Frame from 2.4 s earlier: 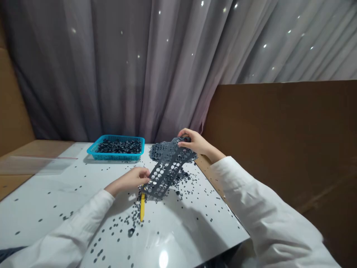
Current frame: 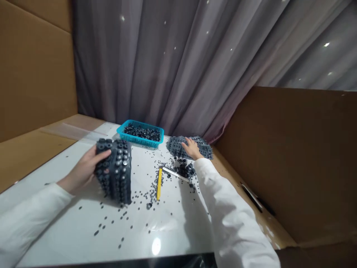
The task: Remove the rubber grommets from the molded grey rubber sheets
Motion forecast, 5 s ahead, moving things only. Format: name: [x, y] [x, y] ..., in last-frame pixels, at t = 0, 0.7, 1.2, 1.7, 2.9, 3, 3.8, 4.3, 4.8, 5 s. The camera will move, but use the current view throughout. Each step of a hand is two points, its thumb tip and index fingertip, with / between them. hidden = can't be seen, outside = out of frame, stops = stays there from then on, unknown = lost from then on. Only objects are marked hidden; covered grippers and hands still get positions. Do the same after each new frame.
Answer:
grey rubber sheet with molded grommets: [114, 170] [118, 174] [120, 177] [134, 176] [131, 171] [132, 171] [135, 174] [133, 171] [130, 169] [129, 168]
right hand: [183, 142]/[185, 138] [177, 142]/[179, 138] [142, 179]/[136, 166] [144, 170]/[145, 168] [135, 187]/[143, 196] [136, 187]/[144, 197] [138, 192]/[144, 199] [140, 187]/[147, 194] [149, 175]/[143, 183] [147, 175]/[140, 183]

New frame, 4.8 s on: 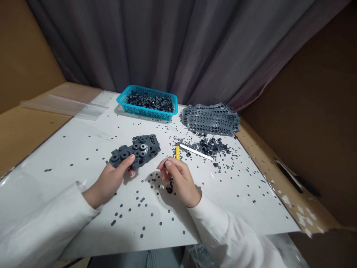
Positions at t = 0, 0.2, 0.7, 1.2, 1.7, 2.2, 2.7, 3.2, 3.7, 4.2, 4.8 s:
grey rubber sheet with molded grommets: [140, 153] [138, 151] [141, 152] [137, 152] [132, 153] [132, 153] [135, 156] [135, 158] [136, 159] [133, 164] [130, 161]
small dark rubber grommet: hidden [161, 164] [155, 171] [163, 162] hidden hidden hidden hidden hidden hidden hidden
right hand: [166, 161]/[158, 171] [163, 162]/[155, 171] [157, 169]/[149, 179] [165, 164]/[160, 162] [166, 169]/[166, 167] [148, 186]/[159, 187] [152, 173]/[161, 182] [163, 163]/[162, 171] [153, 172]/[157, 181] [170, 154]/[173, 166] [158, 85]/[159, 86]

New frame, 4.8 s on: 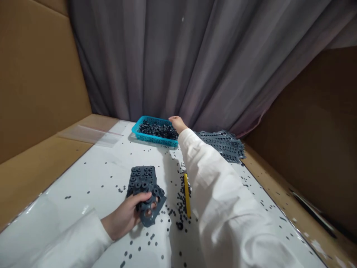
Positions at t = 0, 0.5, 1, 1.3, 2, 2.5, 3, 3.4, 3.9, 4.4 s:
left hand: [154, 192]/[156, 201] [150, 186]/[156, 190] [157, 200]/[160, 187] [158, 201]/[159, 196] [153, 196]/[154, 193] [154, 196]/[153, 199] [154, 195]/[156, 192] [158, 205]/[161, 201] [151, 193]/[150, 200] [158, 215]/[163, 202]
right hand: [168, 117]/[168, 118] [177, 107]/[168, 111] [160, 199]/[155, 186] [167, 201]/[173, 195] [158, 204]/[165, 214] [168, 198]/[172, 206] [174, 195]/[175, 205] [159, 209]/[165, 218] [180, 186]/[184, 199] [164, 202]/[167, 211]

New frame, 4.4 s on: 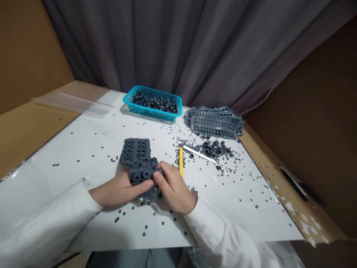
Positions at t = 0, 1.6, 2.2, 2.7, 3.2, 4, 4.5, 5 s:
grey rubber sheet with molded grommets: [139, 164] [134, 156] [135, 162] [134, 160] [134, 162] [136, 161] [136, 166] [133, 163]
left hand: [150, 182]/[156, 171] [145, 162]/[152, 156] [138, 162]/[149, 157] [148, 175]/[154, 168] [149, 161]/[147, 166] [147, 165]/[152, 165] [150, 166]/[143, 181] [144, 157]/[134, 172]
right hand: [157, 170]/[160, 179] [149, 91]/[149, 89] [156, 165]/[156, 156] [150, 176]/[157, 180] [152, 167]/[154, 180] [157, 166]/[159, 170] [152, 174]/[148, 186] [171, 155]/[172, 170]

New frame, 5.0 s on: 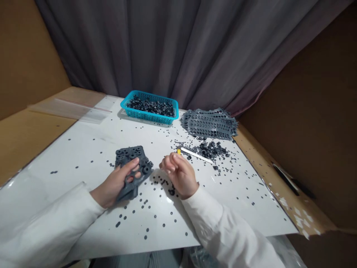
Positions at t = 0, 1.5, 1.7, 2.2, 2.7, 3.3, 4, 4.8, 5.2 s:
grey rubber sheet with molded grommets: [133, 167] [135, 164] [136, 166] [139, 170] [131, 161] [125, 163] [125, 159] [129, 164] [130, 165]
left hand: [144, 160]/[134, 175] [145, 170]/[147, 171] [148, 173]/[147, 181] [148, 172]/[155, 167] [148, 171]/[153, 169] [143, 167]/[146, 168] [143, 159]/[143, 169] [141, 166]/[145, 164] [142, 166]/[145, 168]
right hand: [170, 157]/[171, 172] [151, 176]/[152, 179] [154, 173]/[156, 185] [160, 162]/[160, 174] [155, 167]/[157, 171] [149, 159]/[149, 158] [149, 156]/[150, 160] [154, 162]/[154, 170] [153, 165]/[153, 170]

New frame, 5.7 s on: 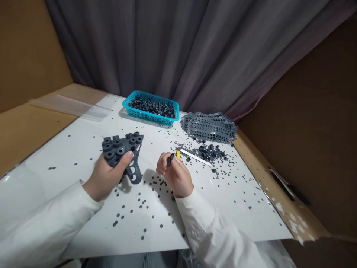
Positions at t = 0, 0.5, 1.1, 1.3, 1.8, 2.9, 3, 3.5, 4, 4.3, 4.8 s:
grey rubber sheet with molded grommets: [123, 150] [114, 146] [104, 141] [104, 141] [112, 147] [111, 147] [111, 146] [116, 158] [116, 151] [120, 156] [112, 162]
small dark rubber grommet: hidden [88, 217] [97, 220] [110, 201] hidden hidden hidden hidden hidden hidden hidden
right hand: [173, 155]/[167, 167] [164, 161]/[161, 169] [96, 233]/[100, 233] [104, 206]/[102, 212] [146, 112]/[146, 119] [128, 152]/[137, 143] [125, 161]/[136, 150] [124, 154]/[139, 166] [138, 141]/[128, 146] [127, 152]/[137, 160] [130, 146]/[133, 159]

